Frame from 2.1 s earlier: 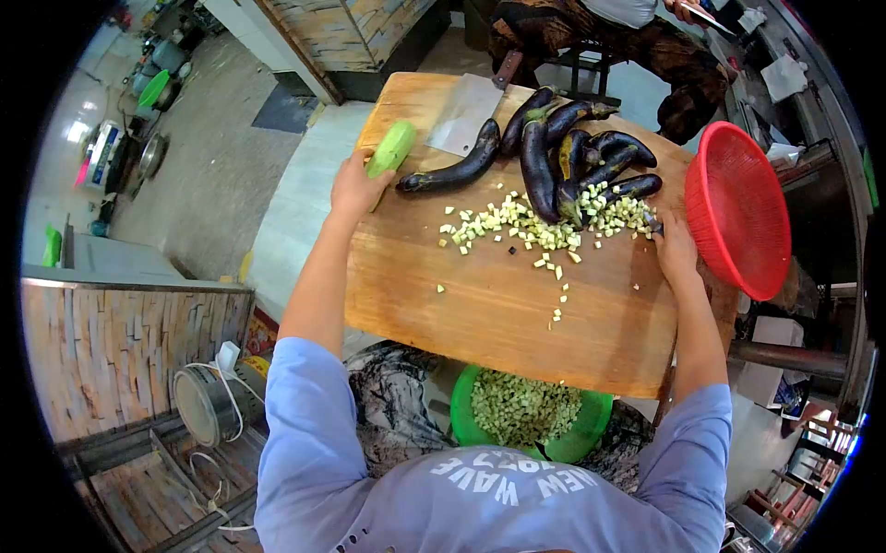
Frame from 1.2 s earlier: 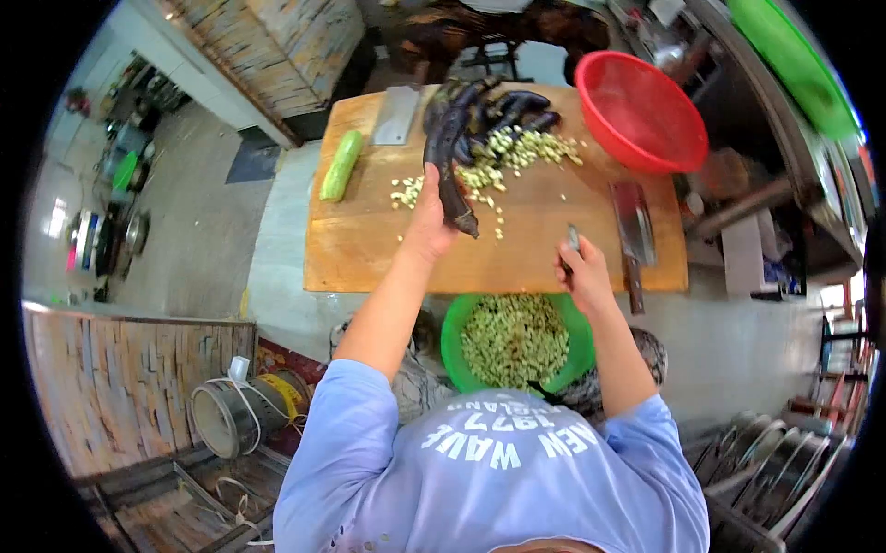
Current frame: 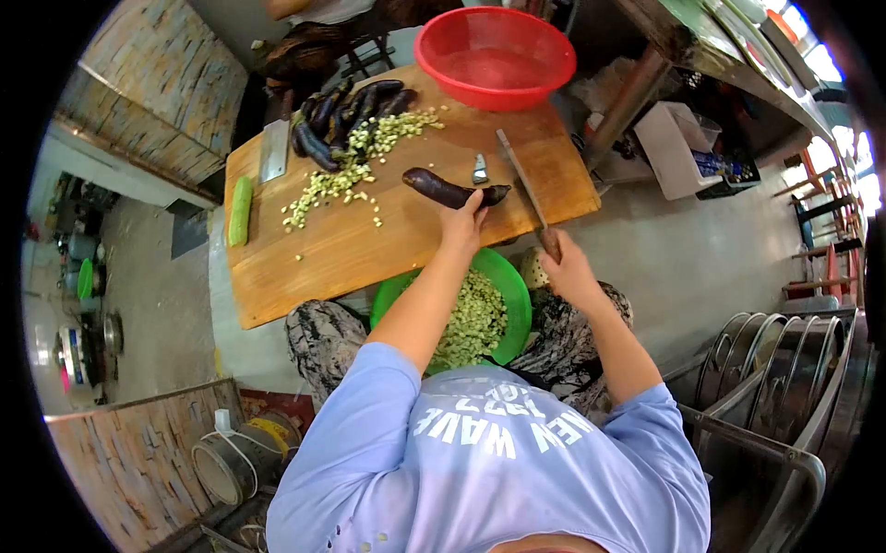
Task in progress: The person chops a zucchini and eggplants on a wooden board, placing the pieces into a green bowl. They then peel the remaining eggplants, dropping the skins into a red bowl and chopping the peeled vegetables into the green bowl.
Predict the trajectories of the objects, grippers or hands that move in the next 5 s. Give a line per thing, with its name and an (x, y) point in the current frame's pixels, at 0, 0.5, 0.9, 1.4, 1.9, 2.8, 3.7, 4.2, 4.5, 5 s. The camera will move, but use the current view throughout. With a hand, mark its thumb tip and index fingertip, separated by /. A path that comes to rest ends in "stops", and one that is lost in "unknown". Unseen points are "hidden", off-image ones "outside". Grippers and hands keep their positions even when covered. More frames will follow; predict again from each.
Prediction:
long curved purple eggplant: (453, 195) (462, 199) (443, 201) (439, 211) (413, 214) (392, 231) (397, 253) (404, 257) (417, 263) (439, 293)
small metal peeler: (480, 170) (480, 170) (480, 170) (480, 170) (480, 170) (480, 170) hidden hidden (593, 210) (711, 271)
dark cleaver with wooden handle: (526, 191) (513, 205) (541, 178) (537, 191) stops
red plastic colander: (494, 58) (494, 58) (494, 58) (494, 58) (494, 58) (494, 58) (494, 58) (506, 119) (512, 135) (506, 133)
small eggplant stem end: hidden hidden (511, 174) (511, 174) (511, 174) hidden (495, 84) hidden hidden hidden
left hand: (477, 193)/(462, 186) (493, 199)/(475, 190) (462, 193)/(457, 188) (441, 199)/(454, 201) (441, 223)/(425, 210) (371, 217)/(401, 228) (380, 237)/(403, 246) (382, 247)/(413, 243) (400, 255)/(436, 255) (421, 286)/(463, 290)
right hand: (541, 257)/(548, 239) (537, 261)/(542, 243) (551, 234)/(563, 210) (466, 214)/(466, 191) (461, 255)/(473, 249) (484, 86)/(493, 65) (494, 100)/(501, 93) (511, 213)/(511, 205) (585, 227)/(593, 217) (702, 280)/(698, 273)

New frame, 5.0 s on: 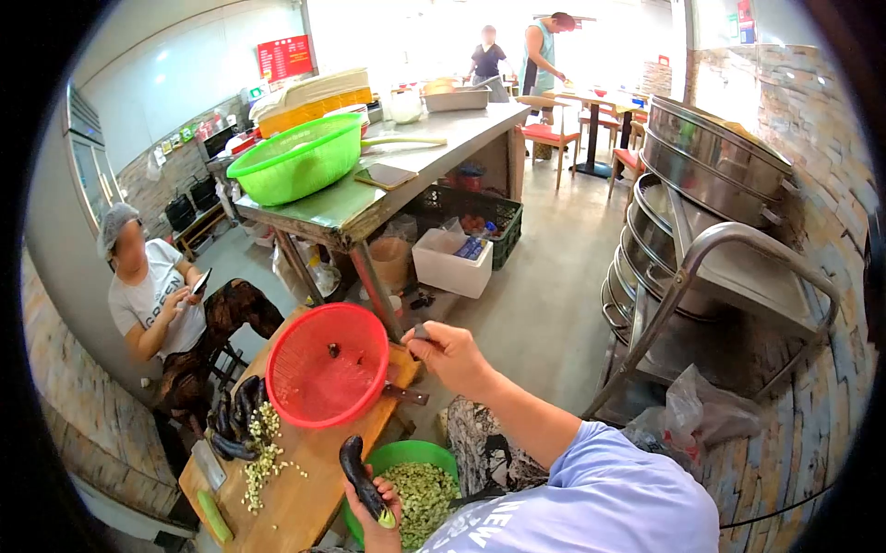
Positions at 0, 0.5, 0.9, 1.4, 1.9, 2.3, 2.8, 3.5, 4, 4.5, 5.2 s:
long curved purple eggplant: (361, 482) (339, 480) (304, 436) (317, 425) (295, 387) (299, 381) (304, 382) (306, 385) (310, 385) (304, 380) (299, 384)
small metal peeler: (417, 333) (367, 427) (333, 435) (316, 417) (311, 324) (320, 338) (301, 369) (307, 342) (315, 341) (302, 364) (310, 329)
left hand: (340, 482)/(366, 468) (322, 483)/(345, 479) (279, 432)/(308, 430) (291, 424)/(313, 414) (279, 383)/(294, 379) (282, 373)/(300, 374) (283, 375)/(302, 368) (279, 371)/(300, 367) (289, 377)/(308, 372) (284, 370)/(304, 359) (271, 370)/(293, 369)
right hand: (411, 344)/(410, 343) (367, 435)/(362, 424) (331, 437)/(329, 433) (313, 428)/(311, 424) (306, 325)/(308, 325) (314, 340)/(314, 339) (299, 380)/(300, 377) (304, 349)/(305, 347) (310, 345)/(314, 345) (298, 375)/(302, 371) (307, 332)/(308, 332)

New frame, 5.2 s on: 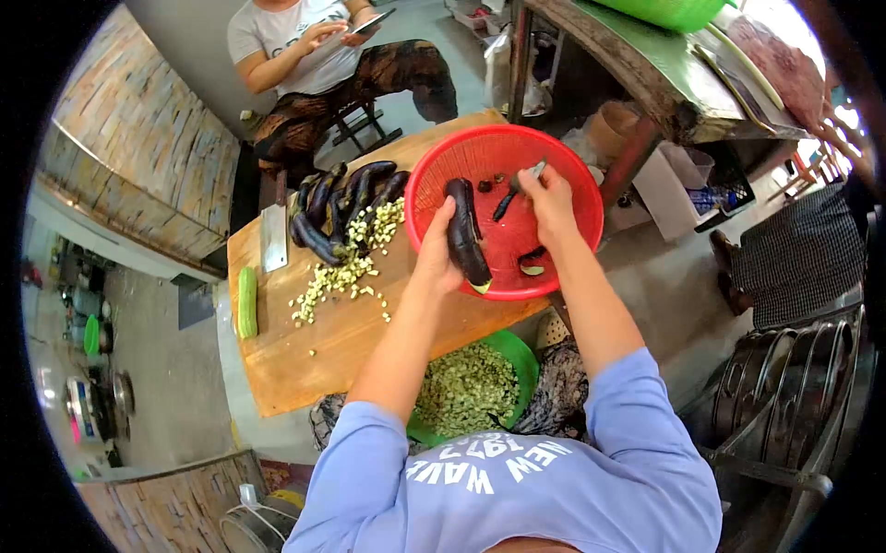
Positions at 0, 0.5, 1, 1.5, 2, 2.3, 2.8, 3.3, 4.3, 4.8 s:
long curved purple eggplant: (465, 236) (475, 240) (480, 242) (487, 244) (500, 244) (498, 247) (500, 258) (515, 259) (472, 241) (477, 240)
small metal peeler: (529, 176) (517, 215) (499, 198) (532, 186) (541, 195) (533, 194) (539, 196) (528, 185) (505, 206) (511, 208)
left hand: (436, 195)/(469, 211) (453, 200)/(486, 211) (461, 199)/(489, 211) (475, 206)/(501, 224) (502, 226)/(509, 210) (523, 255)/(515, 213) (514, 251)/(519, 234) (526, 273)/(527, 248) (461, 195)/(491, 212) (462, 201)/(493, 215)
right hand: (520, 175)/(521, 175) (504, 219)/(502, 217) (483, 205)/(498, 210) (521, 187)/(513, 176) (533, 196)/(523, 178) (520, 205)/(505, 180) (534, 188)/(527, 187) (518, 190)/(519, 195) (498, 210)/(501, 212) (500, 218)/(501, 214)

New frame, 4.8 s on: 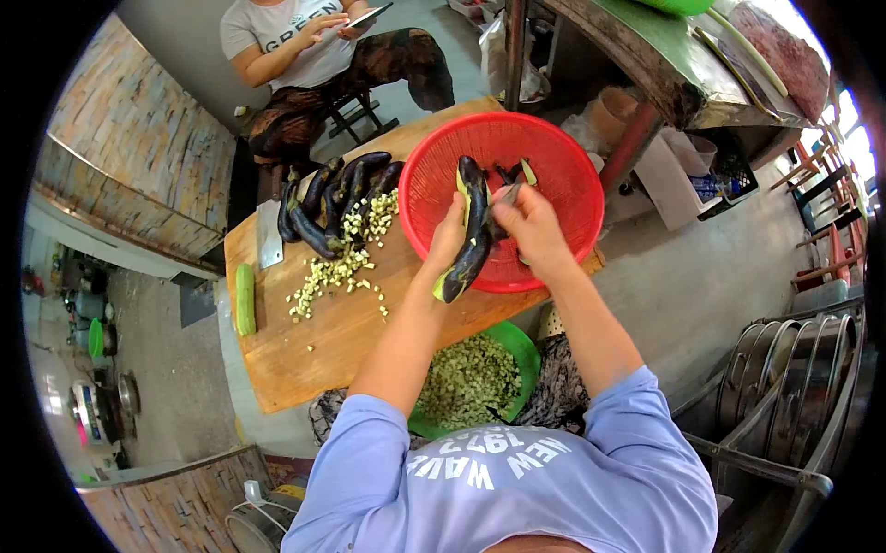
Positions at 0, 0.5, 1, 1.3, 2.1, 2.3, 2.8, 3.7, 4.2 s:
long curved purple eggplant: (472, 231) (479, 242) (472, 246) (487, 256) (520, 255) (503, 284) (500, 249) (494, 254) (484, 243)
small metal peeler: (505, 198) (530, 168) (496, 199) (535, 150) (549, 186) (524, 183) (515, 218) (521, 166) (501, 198)
left hand: (455, 191)/(488, 205) (464, 202)/(487, 219) (467, 202)/(491, 215) (480, 212)/(501, 229) (494, 235)/(516, 224) (497, 207)/(524, 227) (476, 207)/(514, 214) (474, 215)/(505, 236) (461, 193)/(498, 219)
right hand: (494, 208)/(494, 204) (532, 169)/(541, 165) (489, 214)/(484, 179) (526, 148)/(532, 152) (549, 192)/(545, 184) (528, 205)/(525, 188) (502, 232)/(508, 224) (512, 169)/(513, 171) (490, 210)/(489, 200)

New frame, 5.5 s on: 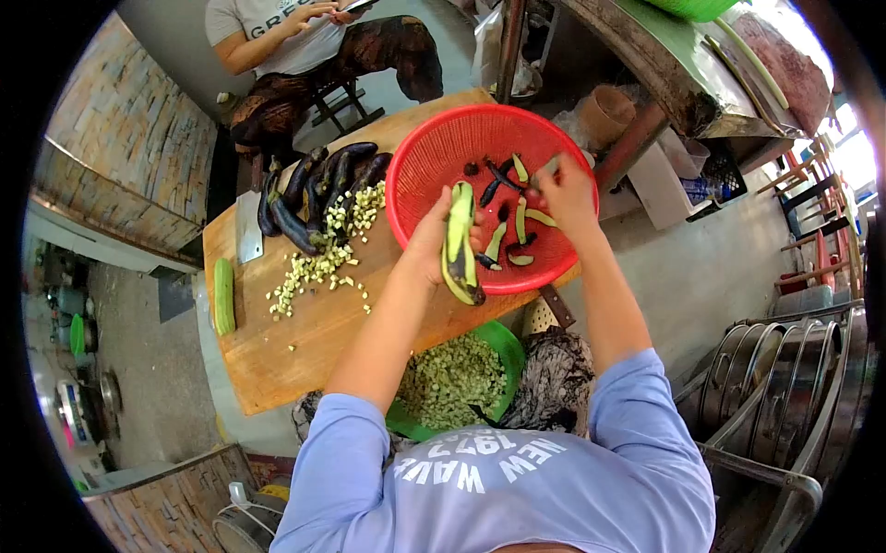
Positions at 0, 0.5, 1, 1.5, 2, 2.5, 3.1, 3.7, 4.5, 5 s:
long curved purple eggplant: (460, 245) (379, 279) stops
slender dark purple eggplant: hidden hidden hidden hidden (278, 208) (373, 319) (492, 347) (455, 332) (478, 242) (528, 319)
small metal peeler: (545, 171) (445, 327) (414, 275) stops
dark cleaver with wooden handle: (551, 296) (551, 296) (551, 296) (551, 288) (552, 281) (590, 310) (616, 275) (458, 244) (507, 185) (507, 185)
left hand: (442, 186)/(475, 209) (389, 258)/(370, 242) (315, 305)/(301, 285) (301, 251)/(309, 220) (289, 201)/(289, 181) (340, 255)/(368, 260) (540, 302)/(525, 297) (504, 275)/(495, 262) (461, 191)/(463, 186) (520, 283)/(495, 281)
right hand: (538, 170)/(546, 168) (447, 339)/(451, 336) (460, 317)/(459, 296) (480, 315)/(472, 301) (541, 302)/(547, 273) (606, 371)/(611, 342) (630, 378)/(641, 354) (550, 323)/(546, 287) (483, 288)/(484, 232) (549, 360)/(526, 313)

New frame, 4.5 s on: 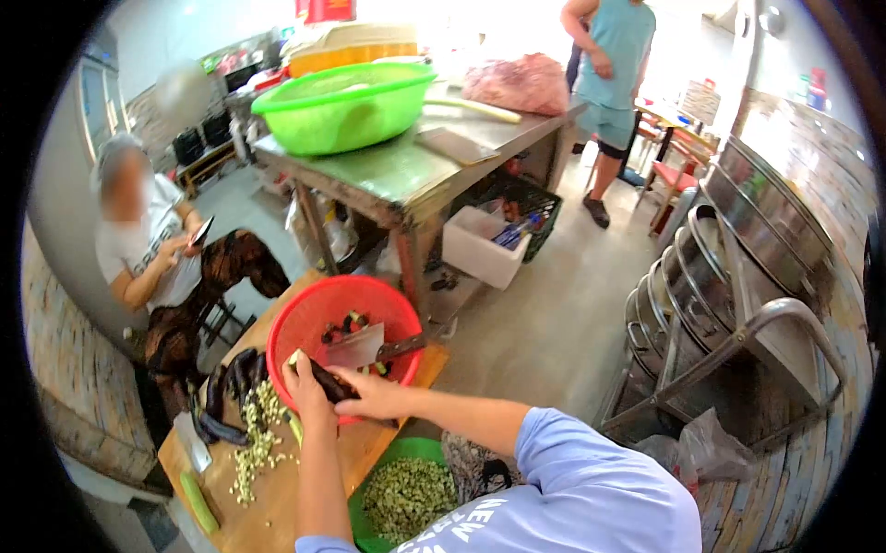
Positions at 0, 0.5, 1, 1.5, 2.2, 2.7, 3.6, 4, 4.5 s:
slender dark purple eggplant: (325, 380) (375, 409) (369, 401) (419, 407) (411, 371) (412, 385) (397, 400) (410, 414) (399, 415)
green bowl of diced vegetables: (406, 496) (406, 496) (406, 496) (406, 496) (389, 482) (376, 485) stops
left hand: (299, 354)/(302, 351) (356, 390)/(340, 396) (339, 347)/(333, 350) (384, 463)/(379, 464) (419, 513)/(410, 508) (337, 488)/(349, 490) (267, 508)/(277, 502) (372, 532)/(386, 534) (426, 525)/(423, 526)
right hand: (339, 405)/(325, 372) (407, 427)/(373, 407) (384, 425)/(372, 396) (409, 412)/(397, 392) (414, 365)/(399, 369) (408, 393)/(402, 386) (379, 390)/(384, 393) (398, 412)/(401, 407) (383, 411)/(386, 411)

